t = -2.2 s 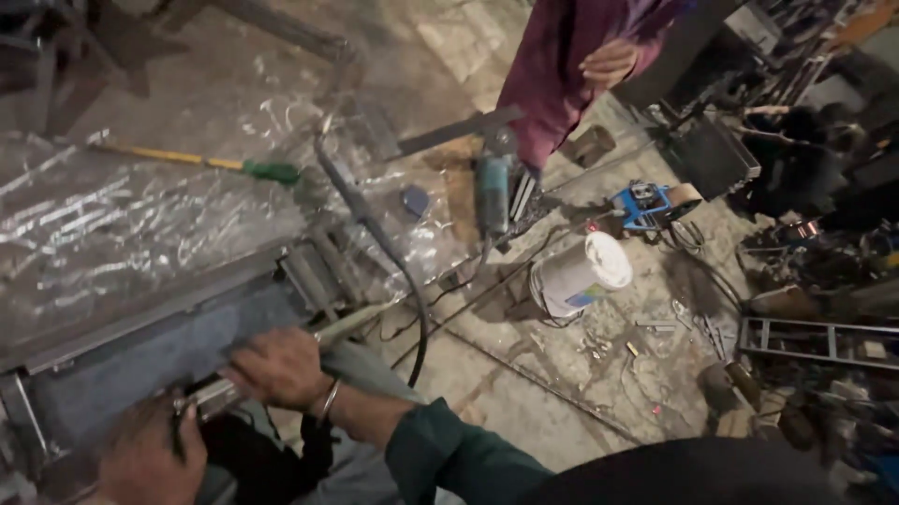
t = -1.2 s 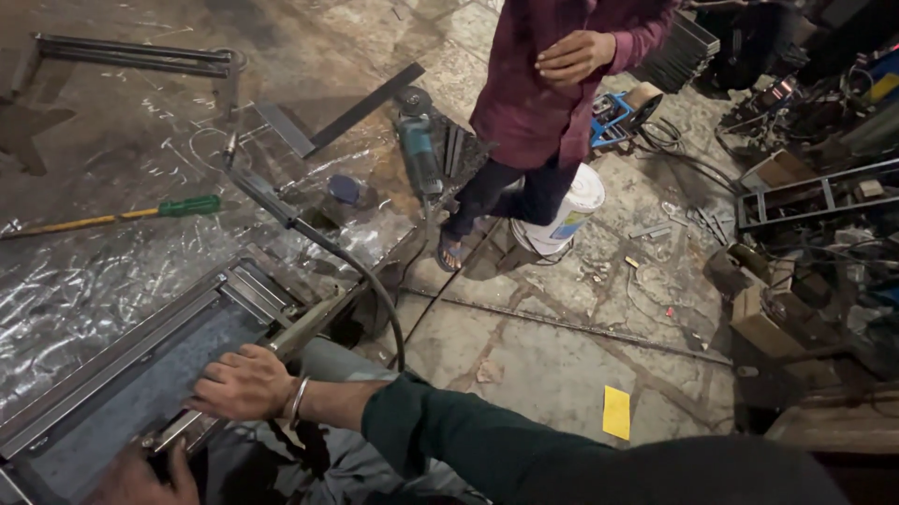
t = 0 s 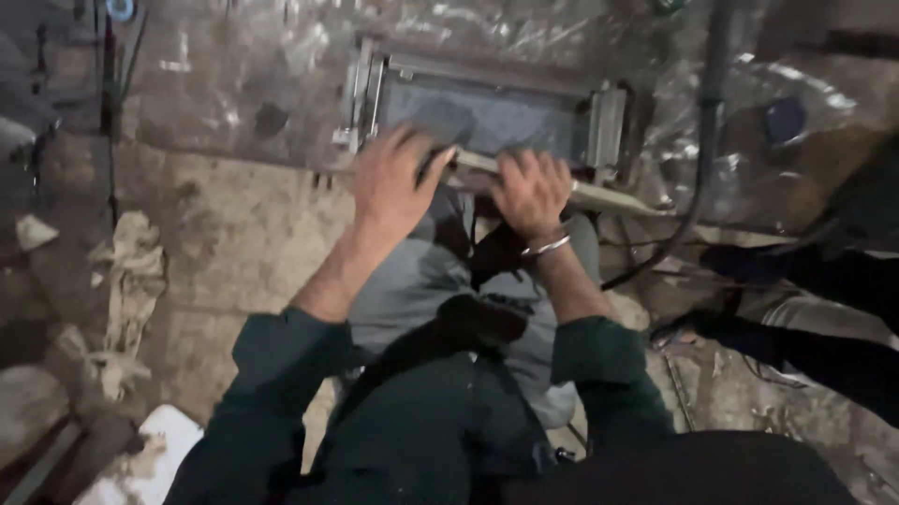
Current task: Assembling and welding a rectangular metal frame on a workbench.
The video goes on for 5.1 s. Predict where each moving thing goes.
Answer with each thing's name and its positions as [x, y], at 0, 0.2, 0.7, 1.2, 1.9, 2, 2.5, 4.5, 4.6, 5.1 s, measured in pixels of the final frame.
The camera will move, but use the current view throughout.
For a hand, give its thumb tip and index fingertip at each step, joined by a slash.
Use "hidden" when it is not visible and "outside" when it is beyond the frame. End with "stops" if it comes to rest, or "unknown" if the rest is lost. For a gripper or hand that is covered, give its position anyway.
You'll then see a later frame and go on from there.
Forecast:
brass-colored rectangular metal tube with pin: [545, 180] [543, 183] [550, 174] [547, 165] [556, 168] [554, 168] [549, 169] [581, 220] [576, 223] [585, 234]
left hand: [449, 151]/[436, 140] [449, 155]/[442, 147] [453, 157]/[449, 148] [455, 156]/[447, 129] [456, 156]/[457, 144] [453, 160]/[456, 143] [451, 152]/[450, 139] [462, 182]/[466, 164] [462, 192]/[466, 174] [490, 198]/[482, 184]
right hand: [481, 179]/[498, 158] [477, 176]/[496, 156] [480, 174]/[500, 152] [483, 156]/[488, 142] [481, 166]/[486, 146] [480, 167]/[484, 148] [475, 170]/[480, 151] [533, 230]/[558, 205] [556, 230]/[566, 213] [561, 205]/[582, 207]

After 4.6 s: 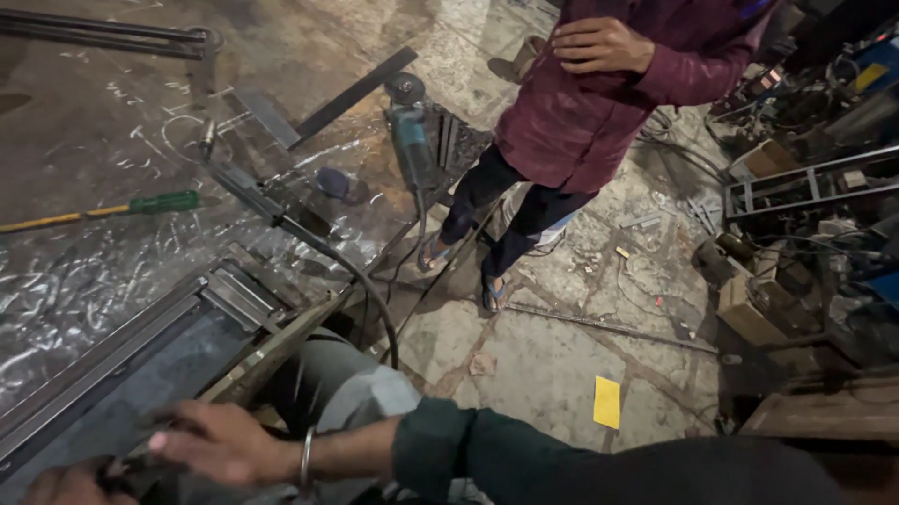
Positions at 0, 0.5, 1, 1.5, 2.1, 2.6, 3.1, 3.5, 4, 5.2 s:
brass-colored rectangular metal tube with pin: [228, 389] [225, 399] [232, 392] [229, 390] [207, 403] [197, 418] [195, 415] [199, 405] [205, 398] [198, 410]
left hand: [114, 481]/[98, 465] [101, 485]/[79, 485] [109, 479]/[91, 481] [127, 468]/[102, 474] [106, 485]/[82, 480] outside outside [107, 493]/[83, 492] [111, 487]/[88, 490] outside
right hand: [156, 454]/[165, 424] [161, 419]/[187, 395] [167, 410]/[192, 397] [161, 411]/[187, 400] [148, 416]/[177, 404] [152, 422]/[169, 409] [157, 417]/[174, 407] [150, 421]/[173, 402] [176, 454]/[157, 438] [216, 395]/[210, 374]

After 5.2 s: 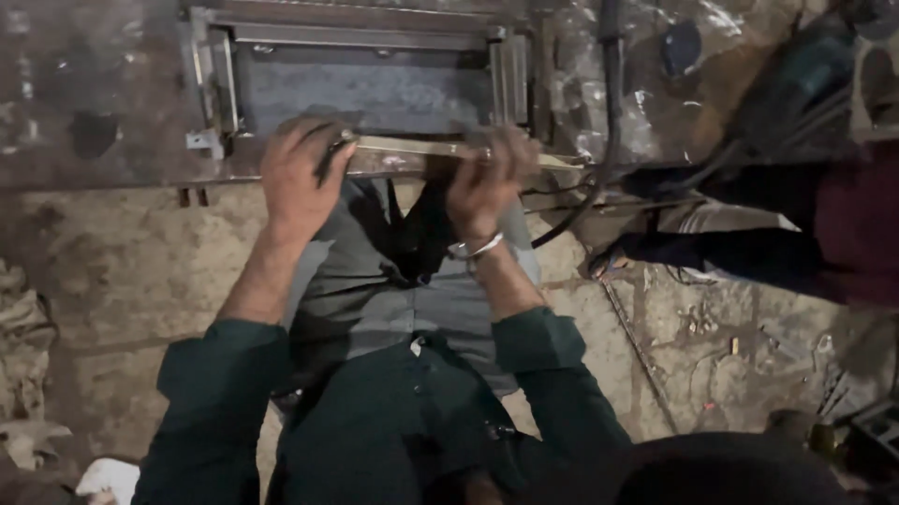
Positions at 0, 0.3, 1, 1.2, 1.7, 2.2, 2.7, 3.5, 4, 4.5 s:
brass-colored rectangular metal tube with pin: [457, 150] [457, 148] [458, 143] [464, 143] [453, 177] [492, 237] [499, 193] [396, 202] [387, 206] [379, 202]
left hand: [351, 145]/[339, 128] [350, 143]/[340, 126] [343, 147]/[340, 121] [344, 145]/[341, 120] [363, 192]/[350, 150] [485, 302]/[463, 199] [529, 321]/[523, 220] [548, 227]/[526, 135] [546, 218]/[535, 136] [541, 225]/[547, 146]
right hand: [473, 152]/[490, 132] [502, 153]/[512, 134] [491, 151]/[505, 131] [443, 147]/[475, 122] [451, 175]/[476, 162] [506, 218]/[519, 178] [536, 219]/[528, 183] [478, 197]/[448, 170] [464, 199]/[437, 175] [521, 232]/[522, 209]

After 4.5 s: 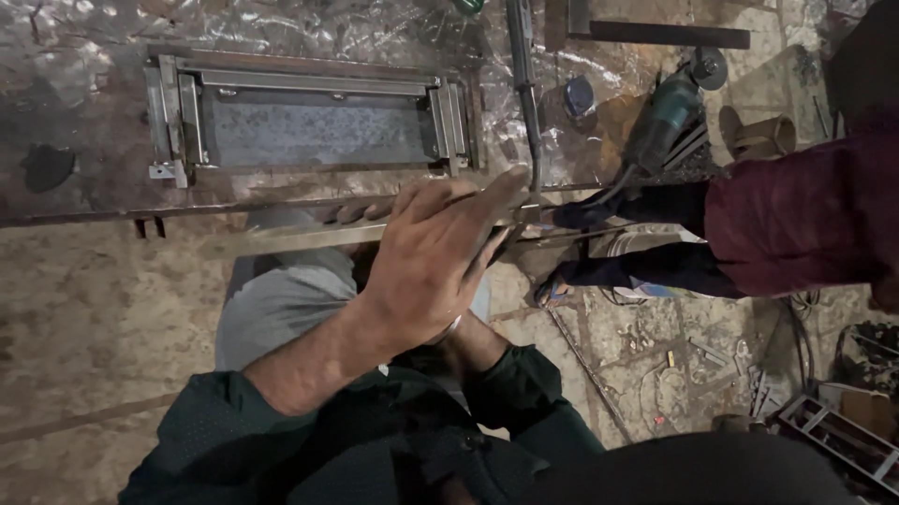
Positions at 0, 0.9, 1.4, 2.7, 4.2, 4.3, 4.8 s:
brass-colored rectangular metal tube with pin: [368, 233] [482, 209] [464, 198] [427, 209] [386, 194] stops
left hand: [510, 238]/[514, 172] [513, 279]/[529, 237] [508, 275]/[526, 241] [436, 252]/[441, 217] [336, 225]/[330, 179] [334, 226]/[329, 183] [321, 213]/[301, 155]
right hand: [487, 253]/[489, 231] [467, 197]/[460, 174] [460, 194]/[452, 172] [421, 193]/[428, 173] [392, 194]/[400, 170] stops

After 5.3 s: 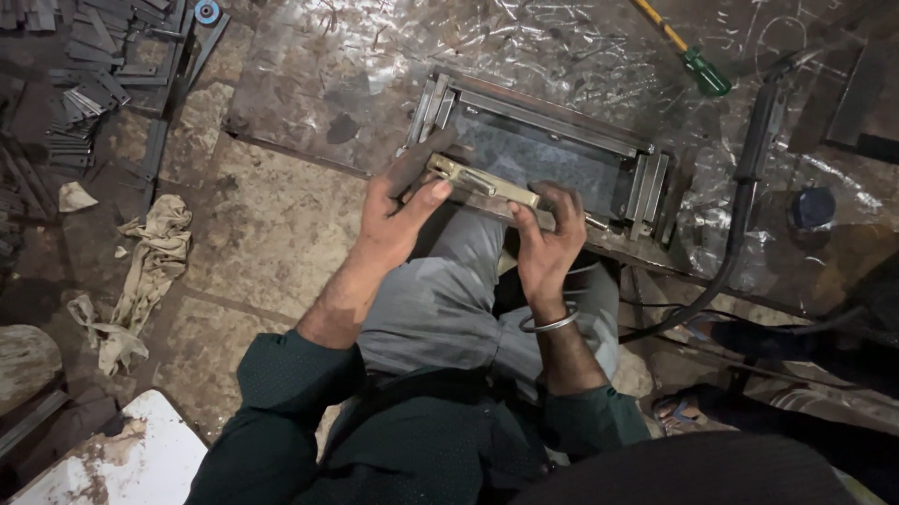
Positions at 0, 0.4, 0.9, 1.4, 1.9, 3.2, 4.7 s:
brass-colored rectangular metal tube with pin: [508, 191] [508, 190] [508, 189] [500, 188] [479, 189] [447, 201] [804, 274]
left hand: [445, 184]/[448, 137] [443, 184]/[447, 135] [443, 186]/[446, 137] [440, 186]/[445, 141] [461, 207]/[446, 147] [446, 204]/[431, 150] [530, 212]/[526, 177]
right hand: [509, 203]/[534, 189] [506, 202]/[531, 191] [508, 203]/[531, 190] [505, 202]/[528, 189] [499, 205]/[524, 190] [494, 214]/[519, 198] [757, 267]/[786, 277]

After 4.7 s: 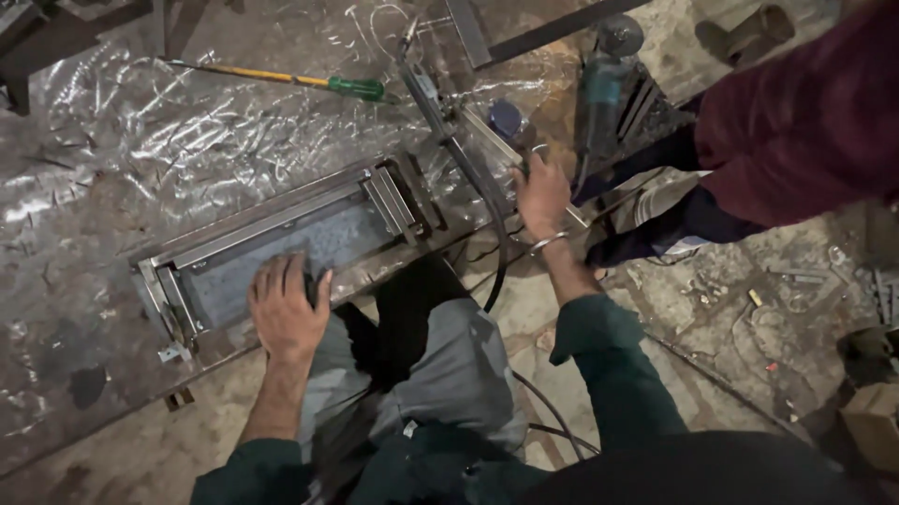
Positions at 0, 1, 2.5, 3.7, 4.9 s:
left hand: [329, 274]/[299, 253] [331, 274]/[304, 254] [333, 275]/[311, 258] [331, 272]/[311, 257] [345, 272]/[325, 265]
right hand: [513, 173]/[531, 165] [506, 167]/[525, 158] [476, 139]/[491, 115] [455, 136]/[474, 113] [424, 189]/[443, 153]

